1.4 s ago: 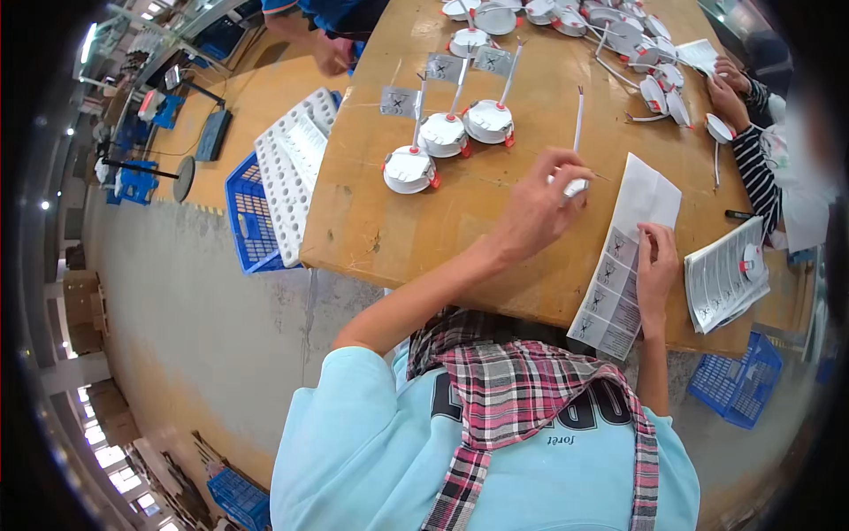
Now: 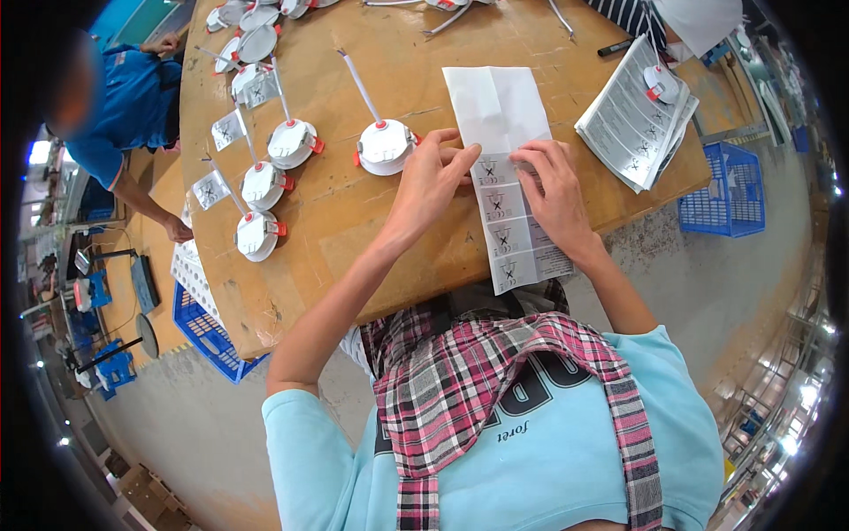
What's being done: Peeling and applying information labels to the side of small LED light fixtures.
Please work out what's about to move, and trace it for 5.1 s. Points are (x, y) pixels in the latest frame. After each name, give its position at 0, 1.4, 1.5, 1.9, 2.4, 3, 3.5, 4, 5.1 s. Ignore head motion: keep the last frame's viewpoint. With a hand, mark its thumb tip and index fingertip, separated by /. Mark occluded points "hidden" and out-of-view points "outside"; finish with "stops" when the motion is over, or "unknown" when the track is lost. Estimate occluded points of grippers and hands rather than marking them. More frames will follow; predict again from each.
white backing sheet with silver labels: (507, 177) (524, 158) (524, 158) (522, 162) (528, 162) (516, 160) (533, 174) stops
silver information label: (509, 169) (524, 168) (524, 168) (522, 170) (526, 169) (673, 79) (487, 128) (437, 116) (369, 83)
left hand: (469, 147)/(456, 136) (477, 138)/(484, 126) (478, 139)/(484, 126) (475, 136)/(476, 124) (481, 138)/(471, 113) (470, 144)/(451, 107) (500, 140)/(481, 118) (396, 120)/(393, 110) (340, 91)/(347, 89)
right hand: (525, 173)/(521, 159) (506, 156)/(515, 147) (507, 156)/(515, 147) (506, 158)/(515, 148) (511, 155)/(513, 140) (690, 77)/(679, 64) (492, 112)/(487, 88) (468, 91)/(470, 93) (387, 60)/(390, 60)

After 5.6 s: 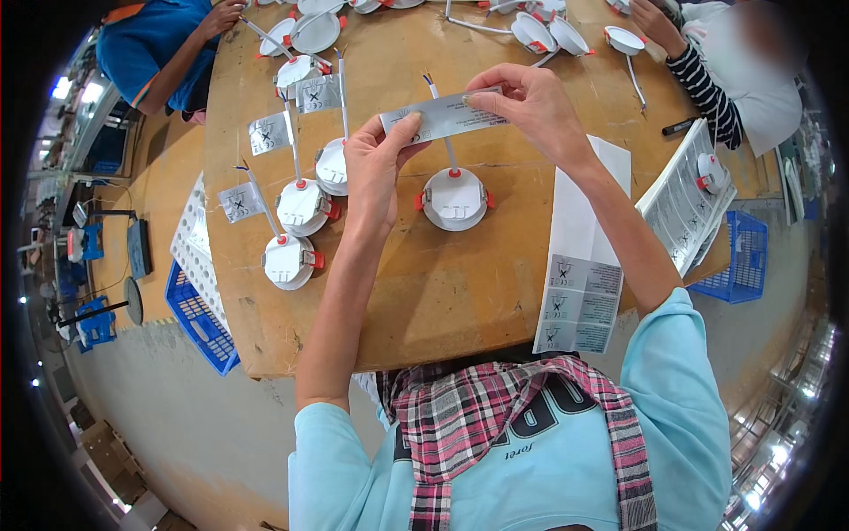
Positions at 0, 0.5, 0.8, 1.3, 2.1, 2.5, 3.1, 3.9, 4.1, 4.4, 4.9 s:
white round LED downlight with red clips: (454, 199) (454, 199) (454, 199) (454, 199) (454, 180) (466, 184) (477, 208) (486, 217) (484, 216) (487, 214) (492, 210)
silver information label: (444, 115) (443, 115) (442, 115) (444, 116) (476, 98) (492, 108) (502, 132) (517, 147) (514, 145) (517, 143) (506, 136)
right hand: (475, 99)/(472, 94) (473, 99)/(472, 92) (472, 98)/(472, 91) (474, 98)/(475, 92) (465, 87)/(478, 93) (492, 87)/(500, 101) (505, 126)/(503, 125) (520, 139)/(525, 133) (525, 138)/(531, 132) (528, 140)/(535, 132) (536, 137)/(543, 130)

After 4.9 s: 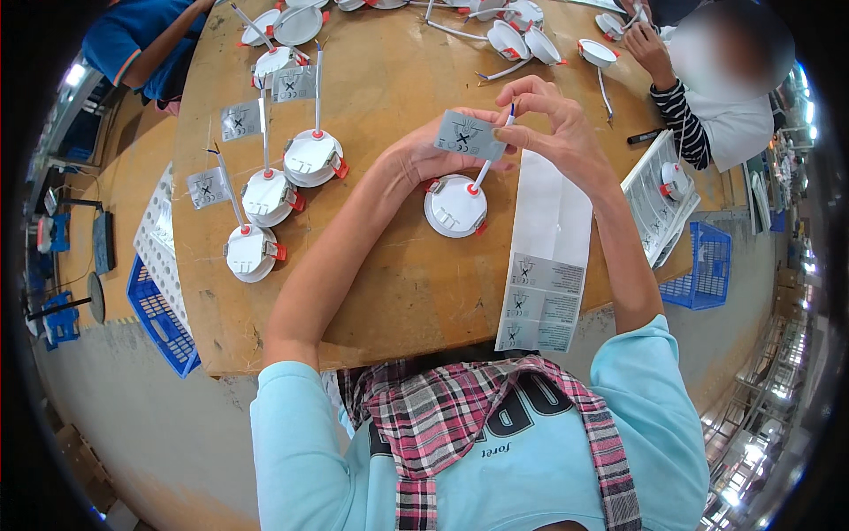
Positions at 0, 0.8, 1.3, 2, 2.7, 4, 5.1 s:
white round LED downlight with red clips: (455, 206) (457, 192) (458, 192) (460, 189) (461, 187) (473, 186) (474, 187)
silver information label: (472, 135) (470, 119) (472, 115) stops
left hand: (489, 113)/(506, 127) (454, 102)/(469, 99) (450, 100)/(464, 101) (446, 101)/(460, 96) (448, 97)/(461, 95) (452, 97)/(463, 97) (456, 97)/(456, 97)
right hand: (502, 137)/(509, 131) (499, 118)/(497, 110) (499, 114)/(496, 104) (499, 110)/(498, 99) (499, 108)/(496, 96) (503, 101)/(494, 96) (490, 109)/(484, 100)

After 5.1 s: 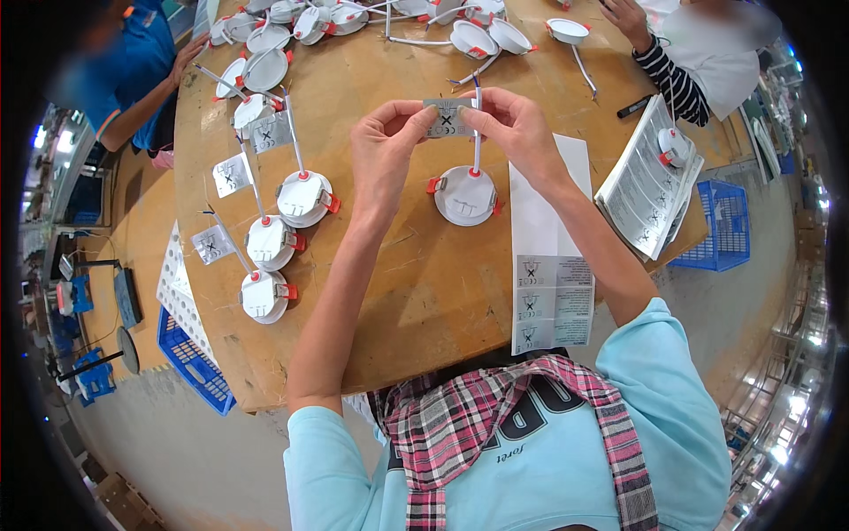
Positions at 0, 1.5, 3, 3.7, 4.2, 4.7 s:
white round LED downlight with red clips: (466, 196) (471, 197) (472, 206) (462, 214) (458, 216) (457, 182)
silver information label: (448, 118) (448, 122) (461, 125) (457, 129) (470, 129) (465, 109)
left hand: (429, 111)/(431, 110) (446, 130)/(446, 130) (456, 133)/(453, 136) (452, 135)/(450, 142) (462, 135)/(461, 141) (473, 173)/(456, 153)
right hand: (467, 115)/(460, 107) (471, 116)/(466, 118) (488, 118)/(477, 111) (480, 129)/(482, 137) (491, 135)/(495, 143) (484, 120)/(485, 129)

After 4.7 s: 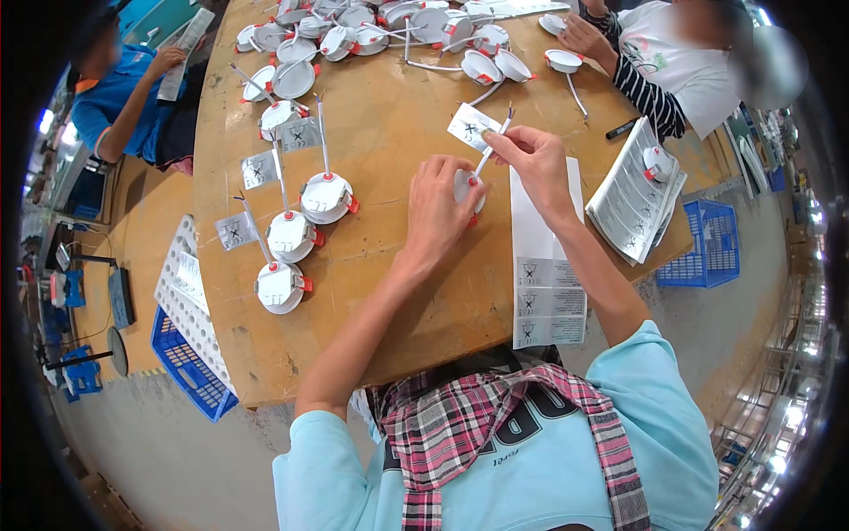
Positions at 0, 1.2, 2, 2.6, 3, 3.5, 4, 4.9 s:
white round LED downlight with red clips: (466, 191) (453, 280) (434, 276) (336, 256) (329, 257) (314, 247) stops
white round LED downlight with red clips: (512, 66) (512, 66) (512, 66) (512, 66) (512, 66) (486, 124) (455, 195) (450, 231)
silver information label: (474, 127) (469, 178) (439, 170) (337, 189) (350, 187) (316, 177) stops
left hand: (478, 185)/(463, 167) (445, 231)/(459, 254) (411, 231)/(428, 244) (336, 237)/(319, 216) (386, 274)/(387, 260) (375, 254)/(374, 235) (463, 220)/(419, 162) (470, 239)/(444, 212)
right hand: (490, 137)/(490, 146) (461, 182)/(450, 175) (474, 168)/(460, 174) (489, 152)/(477, 140) (493, 103)/(485, 92) (504, 96)/(501, 89) (498, 119)/(479, 112) (471, 127)/(460, 131)

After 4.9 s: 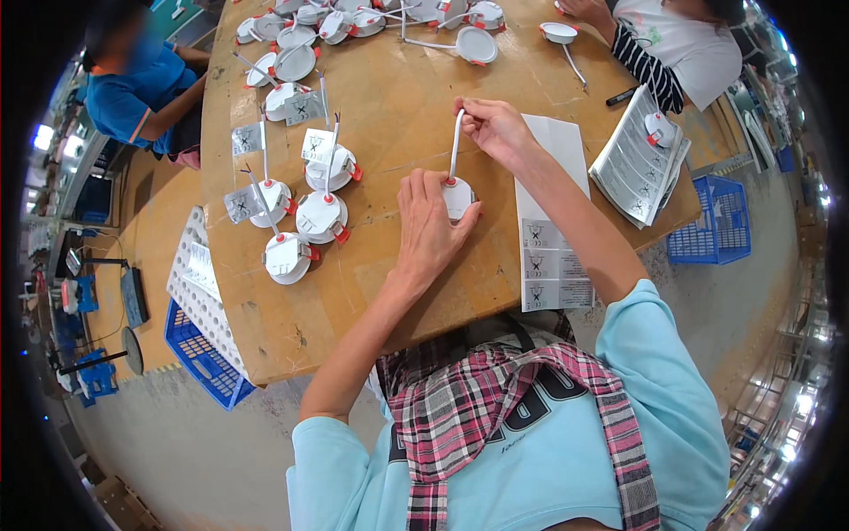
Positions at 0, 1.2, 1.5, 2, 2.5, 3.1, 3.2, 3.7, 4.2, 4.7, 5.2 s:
white round LED downlight with red clips: (454, 199) (451, 205) (454, 216) (442, 205) (422, 188) stops
white backing sheet with silver labels: (554, 215) (554, 215) (554, 215) (554, 215) (547, 215) (527, 172) (526, 166) (529, 170) (532, 167) (551, 177) (544, 164)
silver information label: (553, 235) (553, 235) (553, 235) (553, 235) (553, 235) (526, 188) (526, 185) (528, 198) (531, 202) (621, 166) (565, 124)
left hand: (474, 206)/(447, 179) (473, 215)/(446, 183) (469, 225)/(445, 199) (456, 223)/(431, 186) (513, 225)/(494, 208) (489, 165)/(498, 182) (487, 164)/(499, 182) (503, 175)/(505, 181) (511, 175)/(514, 179) (508, 182)/(507, 176) (485, 188)/(453, 142)
right hand: (470, 99)/(459, 102) (465, 106)/(468, 115) (501, 70)/(495, 72) (442, 112)/(428, 113) (559, 189)/(552, 183) (518, 184)/(520, 175) (517, 186)/(520, 175) (528, 193)/(535, 183) (533, 195)/(541, 183) (632, 155)/(637, 158) (559, 108)/(564, 104)

